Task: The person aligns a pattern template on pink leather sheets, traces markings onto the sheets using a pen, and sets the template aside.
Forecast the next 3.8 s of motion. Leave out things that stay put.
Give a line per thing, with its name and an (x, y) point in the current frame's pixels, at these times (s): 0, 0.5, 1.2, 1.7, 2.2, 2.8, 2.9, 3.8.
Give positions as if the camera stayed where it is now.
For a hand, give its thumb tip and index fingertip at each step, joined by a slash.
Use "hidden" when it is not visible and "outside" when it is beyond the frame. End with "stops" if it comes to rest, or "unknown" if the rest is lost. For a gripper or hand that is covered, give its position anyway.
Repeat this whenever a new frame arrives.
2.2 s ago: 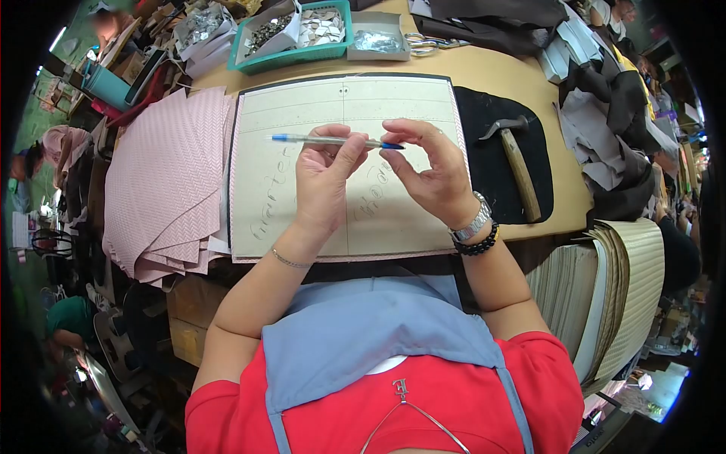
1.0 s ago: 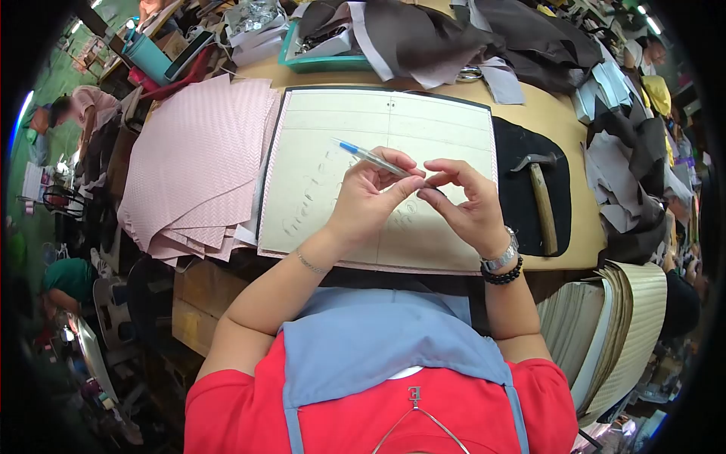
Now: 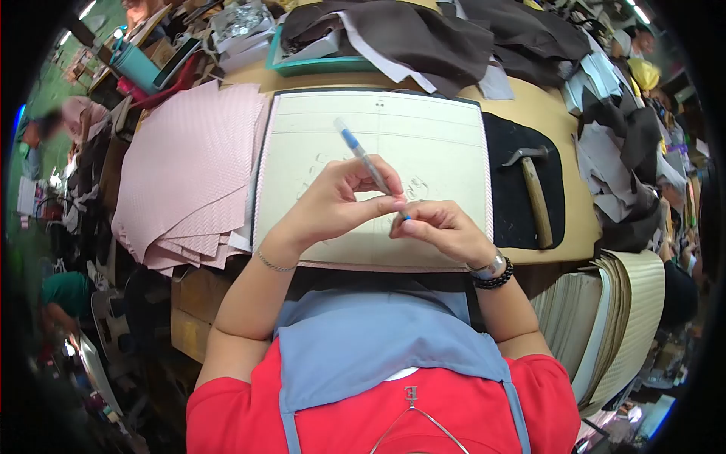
clear ballpoint pen with blue ends: (373, 171) (510, 187) (484, 152) (474, 150) (472, 150) (473, 150) (472, 150) (425, 80)
left hand: (397, 206)/(393, 194) outside/(453, 419) (299, 131)/(291, 95) (299, 139)/(288, 104) stops
right hand: (403, 230)/(394, 231) (468, 177)/(463, 168) (470, 137)/(479, 121) (464, 138)/(474, 127) (464, 136)/(473, 123) (463, 135)/(471, 119) (463, 135)/(471, 118) (389, 92)/(391, 89)

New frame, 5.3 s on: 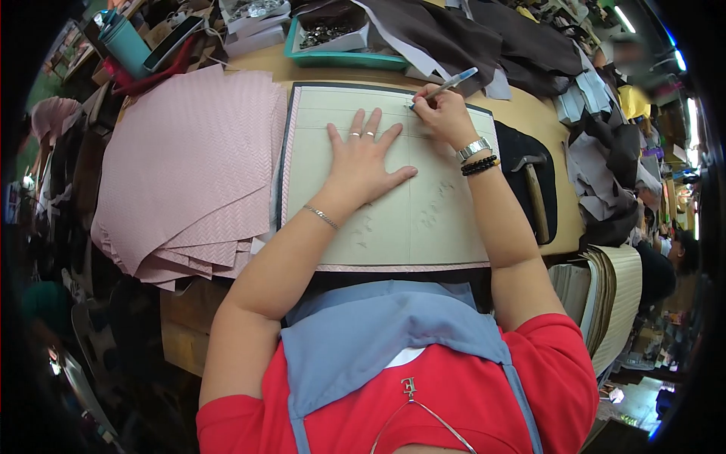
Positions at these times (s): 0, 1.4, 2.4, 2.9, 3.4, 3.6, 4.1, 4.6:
clear ballpoint pen with blue ends: (442, 87) (332, 58) (521, 119) (520, 119) (516, 121) (552, 174) (518, 263) (524, 267)
left hand: (412, 172)/(396, 126) (409, 171)/(387, 123) (488, 187)/(486, 136) (487, 187)/(485, 136) (482, 182)/(484, 133) (479, 208)/(487, 164) (447, 265)/(472, 242) unknown
right hand: (417, 101)/(418, 102) (307, 75)/(311, 75) (503, 118)/(501, 118) (503, 118)/(501, 119) (513, 119)/(507, 123) (529, 164)/(524, 160) (490, 265)/(491, 261) (504, 264)/(507, 265)

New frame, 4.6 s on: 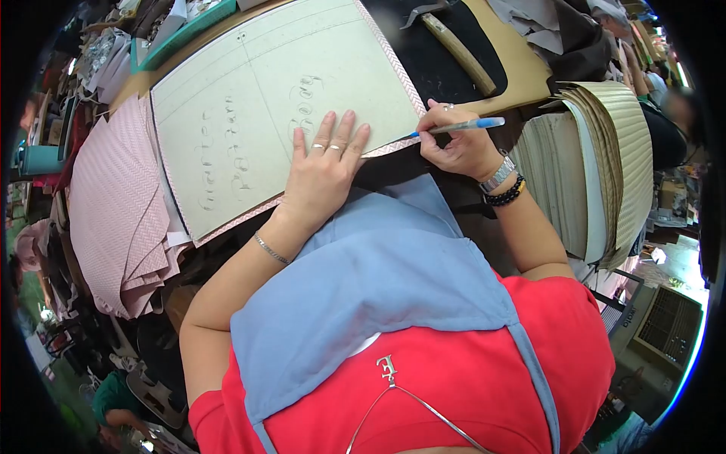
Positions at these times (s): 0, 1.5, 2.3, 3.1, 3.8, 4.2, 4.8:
clear ballpoint pen with blue ends: (453, 127) (226, 217) (352, 87) (375, 54) (421, 73) (429, 77) (430, 75)
cream cardboard pattern template: (272, 98) (272, 98) (272, 98) (265, 70) (272, 79) (273, 74) (270, 83)
right hand: (424, 134)/(426, 133) (217, 237)/(209, 237) (324, 83)/(316, 67) (345, 56)/(351, 33) (387, 70)/(395, 49) (398, 67)/(401, 54) (399, 66)/(401, 53)

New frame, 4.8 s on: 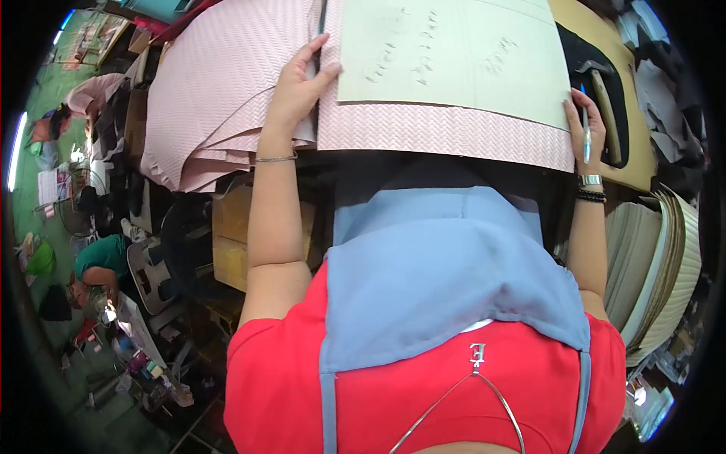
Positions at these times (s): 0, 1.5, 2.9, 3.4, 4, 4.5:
clear ballpoint pen with blue ends: (585, 123) (504, 94) (615, 111) (574, 108) stops
cream cardboard pattern template: (459, 48) (454, 36) (619, 38) stops
left hand: (338, 63)/(334, 40) (333, 65)/(333, 47) (393, 75)/(375, 41) (428, 42)/(417, 16) outside outside
right hand: (566, 101)/(570, 91) (470, 73)/(461, 60) (608, 87)/(613, 74) (585, 100)/(576, 84) (584, 93)/(584, 86) (585, 91)/(582, 88)

